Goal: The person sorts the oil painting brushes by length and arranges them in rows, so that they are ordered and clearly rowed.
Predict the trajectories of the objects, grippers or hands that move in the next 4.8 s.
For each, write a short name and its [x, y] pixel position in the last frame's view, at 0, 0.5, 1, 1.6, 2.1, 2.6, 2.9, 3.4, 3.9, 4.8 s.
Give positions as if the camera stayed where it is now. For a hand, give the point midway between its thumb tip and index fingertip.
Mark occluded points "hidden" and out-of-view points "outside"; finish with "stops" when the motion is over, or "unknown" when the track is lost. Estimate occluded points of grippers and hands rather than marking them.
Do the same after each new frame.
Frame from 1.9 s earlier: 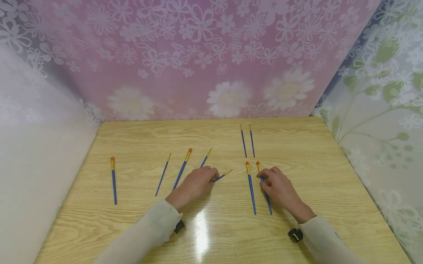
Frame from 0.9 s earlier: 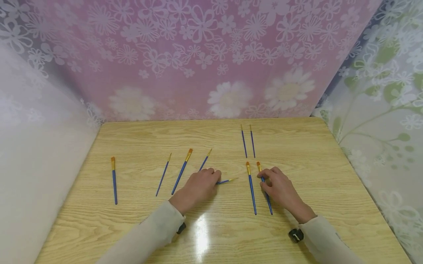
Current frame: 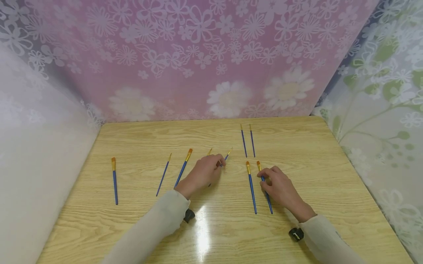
thin blue paintbrush: [221, 166] [226, 156] [230, 145] [236, 143] stops
thin blue paintbrush: [209, 153] [209, 153] [209, 153] [209, 153] [209, 153] [209, 153] [209, 153] [209, 153] [207, 157] [204, 164]
left hand: [227, 166] [232, 156] [236, 145] [243, 143] [245, 141] [245, 141] [244, 141] [244, 140] [232, 145] [213, 159]

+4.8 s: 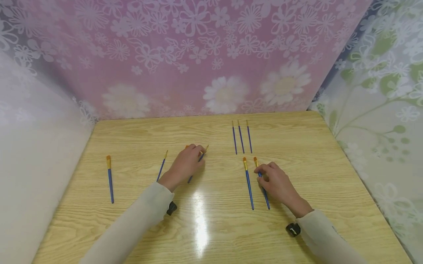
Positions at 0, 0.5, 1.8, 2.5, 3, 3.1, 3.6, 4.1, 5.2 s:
thin blue paintbrush: [199, 162] [199, 163] [205, 164] [209, 157] [212, 151] [212, 150] [214, 144] [222, 138] [228, 138]
left hand: [209, 156] [205, 161] [208, 164] [212, 158] [217, 150] [217, 149] [220, 146] [227, 141] [235, 140]

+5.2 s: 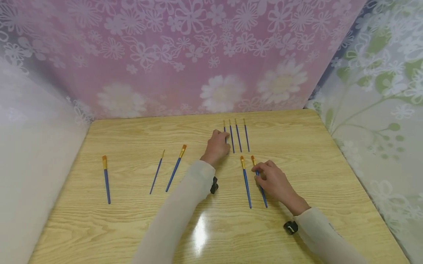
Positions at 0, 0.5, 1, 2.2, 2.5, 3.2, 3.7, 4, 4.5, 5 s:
wide blue paintbrush: [176, 168] [176, 168] [176, 168] [175, 168] [175, 168] [178, 168] [180, 167] [180, 166] [186, 169] [202, 174]
left hand: [233, 139] [233, 139] [225, 143] [187, 161] [182, 163] [185, 167] [186, 168] [187, 167] [194, 167] [210, 172]

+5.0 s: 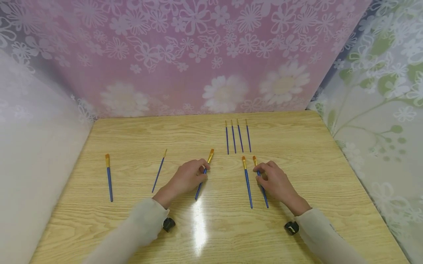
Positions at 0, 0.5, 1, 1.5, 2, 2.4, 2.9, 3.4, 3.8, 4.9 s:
wide blue paintbrush: [204, 174] [223, 179] [238, 183] stops
left hand: [212, 173] [231, 177] [246, 181] [247, 182] [246, 182] [246, 183] [240, 178] [210, 166] [183, 159] [167, 165]

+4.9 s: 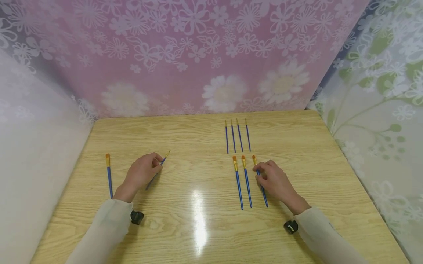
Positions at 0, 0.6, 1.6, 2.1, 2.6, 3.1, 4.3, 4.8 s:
thin blue paintbrush: [158, 169] [160, 165] [159, 166] [162, 161] [176, 154] [189, 149] [219, 138] [221, 137]
left hand: [167, 164] [167, 165] [165, 166] [169, 161] [184, 152] [199, 148] [225, 138] [227, 137]

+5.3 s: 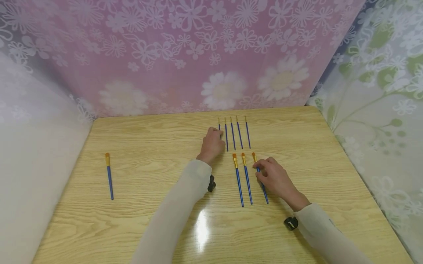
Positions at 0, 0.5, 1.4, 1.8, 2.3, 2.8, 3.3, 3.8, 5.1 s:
wide blue paintbrush: [110, 176] [110, 176] [110, 176] [110, 176] [110, 176] [110, 176] [111, 176] [111, 178] [119, 171]
left hand: [227, 136] [226, 137] [203, 144] [185, 146] [159, 151] [133, 157] [121, 166] [116, 170] [128, 167]

